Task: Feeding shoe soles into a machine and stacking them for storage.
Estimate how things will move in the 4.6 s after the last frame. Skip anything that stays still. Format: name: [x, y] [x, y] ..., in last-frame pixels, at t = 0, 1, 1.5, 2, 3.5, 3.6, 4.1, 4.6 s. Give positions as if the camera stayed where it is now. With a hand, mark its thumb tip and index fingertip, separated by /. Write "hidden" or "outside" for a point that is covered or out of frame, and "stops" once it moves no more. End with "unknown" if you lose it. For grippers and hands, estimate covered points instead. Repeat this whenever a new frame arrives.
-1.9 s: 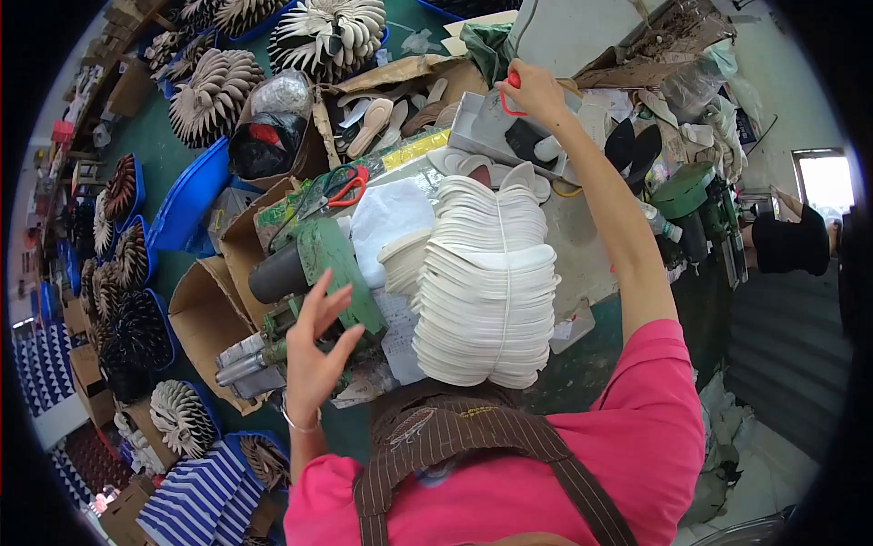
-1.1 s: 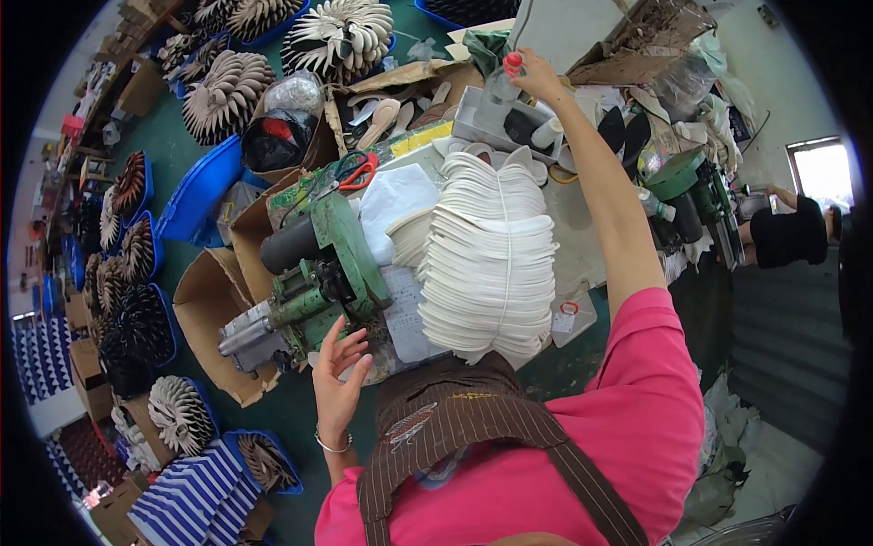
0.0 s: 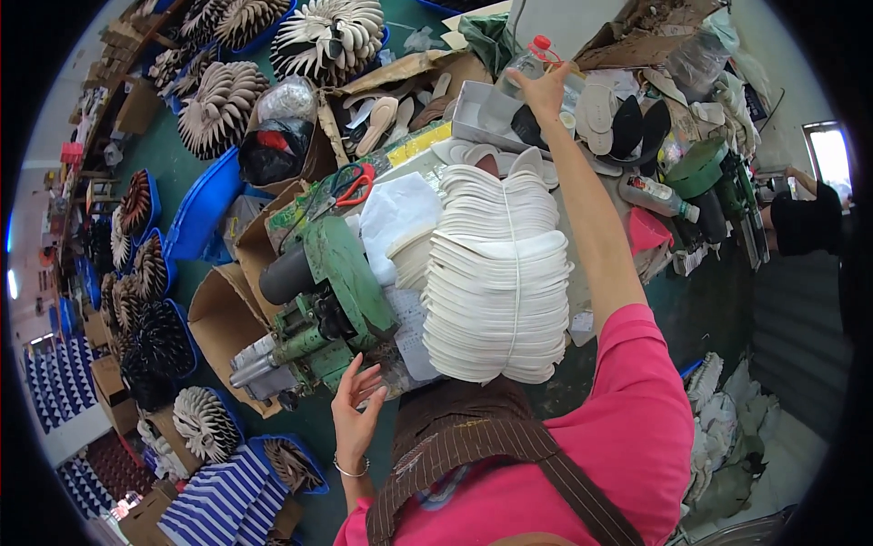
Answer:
clear plastic bottle with red cap: [514, 85] [521, 127] [522, 124] [539, 130] [551, 189] [551, 189] [551, 189] hidden
stack of white insoles: [496, 257] [496, 257] [496, 257] [496, 257] [495, 262] [496, 263] [483, 239] [515, 282]
left hand: [385, 391]/[360, 355] [391, 374]/[369, 341] [397, 375]/[375, 340] [410, 384]/[391, 347] [504, 351]/[488, 314] [503, 353]/[489, 316] [495, 337]/[485, 308] [424, 444]/[375, 336]
right hand: [509, 72]/[566, 62] [513, 150]/[524, 111] [519, 151]/[537, 112] [550, 139]/[566, 110] [499, 320]/[481, 241] [491, 316]/[471, 250] [493, 304]/[531, 211] [560, 376]/[531, 283]

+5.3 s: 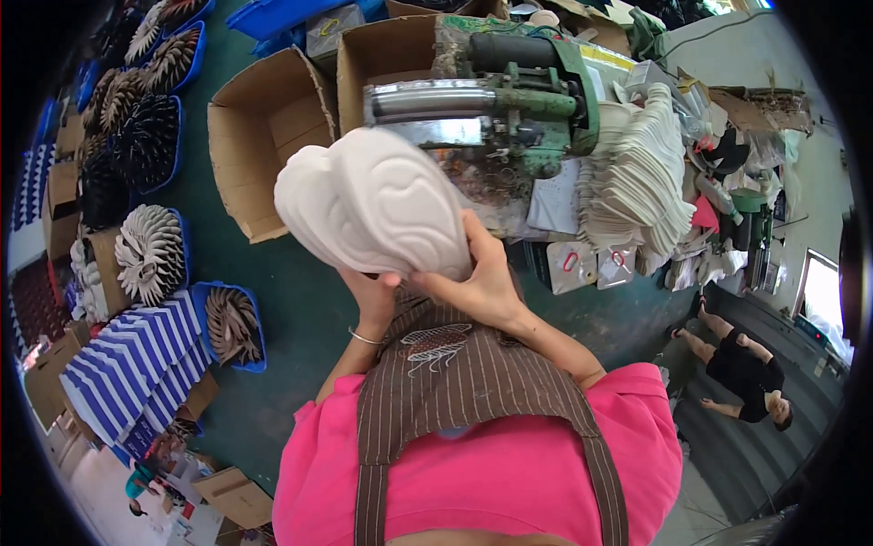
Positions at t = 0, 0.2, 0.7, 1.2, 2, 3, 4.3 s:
stack of white insoles: [375, 205] [375, 197] [300, 201] [312, 199] [352, 170] [303, 193] [347, 175]
small bunch of white insoles: hidden hidden [452, 191] [441, 174] hidden hidden hidden
left hand: [400, 280]/[351, 220] [395, 241]/[306, 208] [306, 219]/[282, 192] [309, 216]/[296, 185] [341, 196]/[288, 172] [266, 202]/[315, 159] [373, 207]/[354, 172]
right hand: [418, 281]/[431, 215] [414, 256]/[428, 208] [445, 226]/[459, 195] [446, 196]/[454, 176] [371, 214]/[396, 177] [445, 204]/[458, 185] [375, 212]/[395, 182]

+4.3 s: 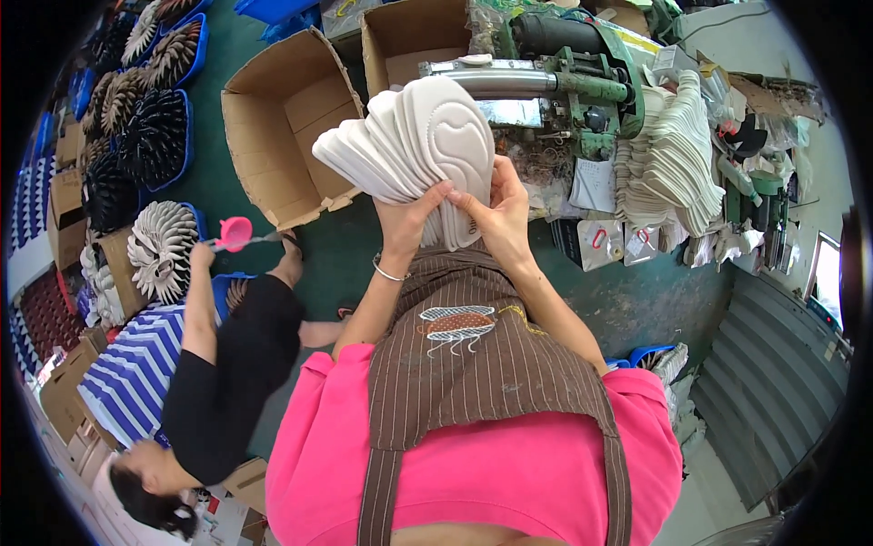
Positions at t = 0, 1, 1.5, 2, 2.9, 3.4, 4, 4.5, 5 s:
stack of white insoles: [412, 153] [370, 181] [396, 188] [411, 181] [415, 178] [421, 177] [418, 181] [424, 173] [415, 175]
small bunch of white insoles: hidden [528, 111] [509, 139] [500, 151] hidden hidden hidden hidden hidden
left hand: [446, 186]/[421, 150] [367, 184]/[381, 150] [399, 209]/[415, 159] [427, 206]/[423, 171] [429, 187]/[429, 166] [443, 187]/[436, 164] [425, 182]/[437, 161] [420, 171]/[438, 162] [426, 165]/[428, 160]
right hand: [452, 192]/[469, 162] [519, 144]/[532, 123] [509, 170]/[521, 148] [500, 154]/[493, 149] [506, 130]/[502, 129] [454, 174]/[449, 171] [512, 143]/[511, 140] [482, 144]/[475, 145] [443, 189]/[440, 190]

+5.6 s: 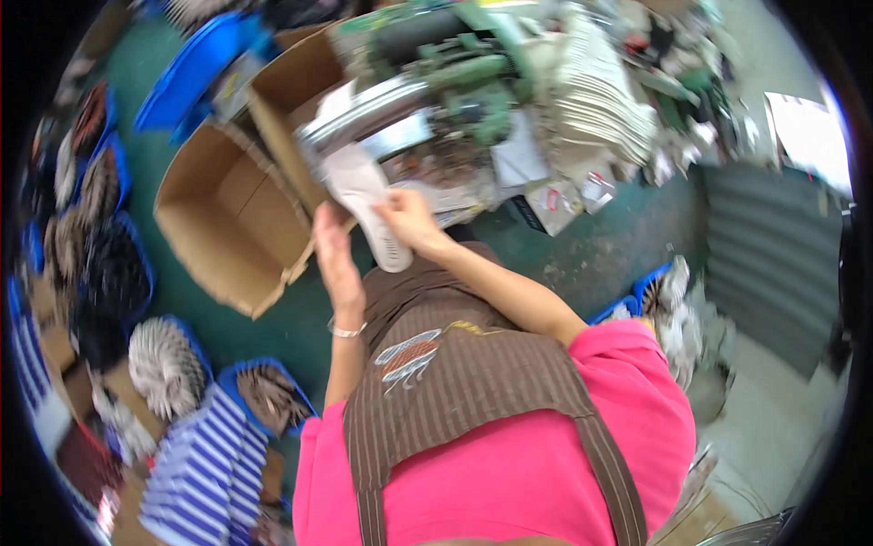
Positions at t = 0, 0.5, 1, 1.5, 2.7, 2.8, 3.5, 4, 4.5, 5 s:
stack of white insoles: hidden [619, 116] [630, 104] [661, 93] [591, 89] [592, 87] [625, 111] [488, 182] [372, 224] [288, 266]
thick bunch of white insoles: hidden hidden hidden hidden [624, 43] [633, 38] [594, 86] stops
small bunch of white insoles: hidden hidden hidden hidden hidden hidden hidden hidden [454, 199] [434, 208]
left hand: [331, 229]/[325, 208] [434, 205]/[411, 174] [594, 159]/[571, 93] [646, 126]/[606, 65] [597, 116]/[579, 99] [598, 121]/[580, 103] [631, 152]/[562, 101] [498, 226]/[426, 182] [391, 244]/[327, 224] [296, 265]/[283, 250]
right hand: [372, 205]/[372, 207] [586, 160]/[623, 101] [624, 139]/[637, 80] [668, 116]/[674, 72] [639, 55]/[682, 45] [649, 47]/[690, 47] [651, 150]/[605, 103] [521, 236]/[523, 156] [435, 240]/[432, 215] [442, 218]/[443, 196]

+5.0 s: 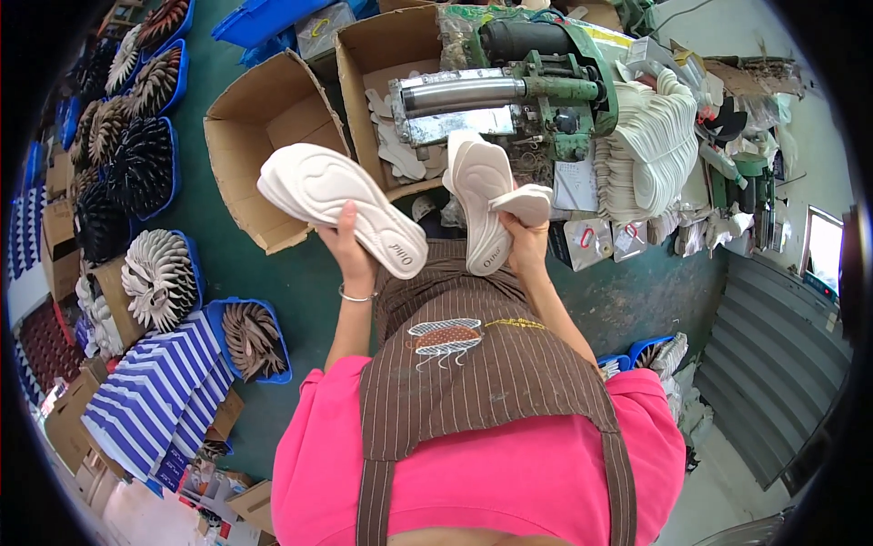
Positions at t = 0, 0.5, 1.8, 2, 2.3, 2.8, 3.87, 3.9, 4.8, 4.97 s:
stack of white insoles: [341, 202] [340, 200] [376, 196] [393, 176] [410, 165] [343, 194] [350, 208] [347, 213] [411, 300] [425, 285]
small bunch of white insoles: [494, 198] [485, 175] [475, 147] hidden hidden hidden hidden hidden hidden hidden
left hand: [347, 205]/[337, 188] [330, 200]/[344, 178] [374, 204]/[383, 179] [381, 194]/[370, 170] [407, 196]/[381, 163] [340, 206]/[352, 174] [338, 218]/[374, 184] [330, 219]/[368, 186] [408, 303]/[422, 290] [419, 293]/[431, 283]
right hand: [498, 210]/[506, 189] [488, 187]/[492, 174] [472, 142]/[459, 151] [420, 190]/[430, 162] [444, 190]/[457, 158] [482, 186]/[489, 172] [455, 188]/[448, 199] [452, 193]/[444, 202] [421, 185]/[419, 183] [428, 178]/[425, 173]

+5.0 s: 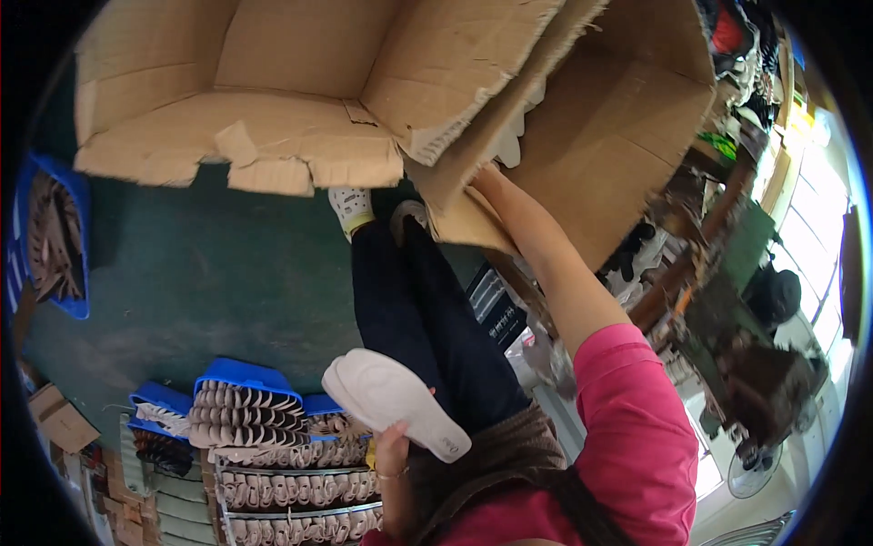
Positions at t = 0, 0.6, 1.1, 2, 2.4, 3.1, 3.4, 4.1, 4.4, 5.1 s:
stack of white insoles: [393, 400] [419, 510] [677, 542] [739, 503] [725, 521] [728, 500] [726, 499] [722, 508] [713, 511] [745, 485]
single white insole: hidden [511, 166] [687, 458] hidden hidden hidden hidden hidden hidden hidden
small bunch of white insoles: hidden hidden hidden [726, 464] [747, 409] [755, 407] hidden hidden hidden hidden
left hand: [395, 428]/[393, 388] [450, 542]/[412, 467] outside/[685, 518] [724, 514]/[742, 467] [727, 543]/[741, 474] [710, 517]/[735, 473] [709, 506]/[731, 470] [719, 512]/[722, 479] [718, 510]/[725, 471] [733, 498]/[721, 469]
right hand: [427, 168]/[425, 156] [523, 201]/[545, 166] [665, 484]/[671, 467] [706, 483]/[720, 465] [731, 427]/[742, 409] [730, 443]/[721, 436] [726, 422]/[717, 418] [707, 414]/[704, 401] [696, 434]/[698, 419] [680, 448]/[673, 442]

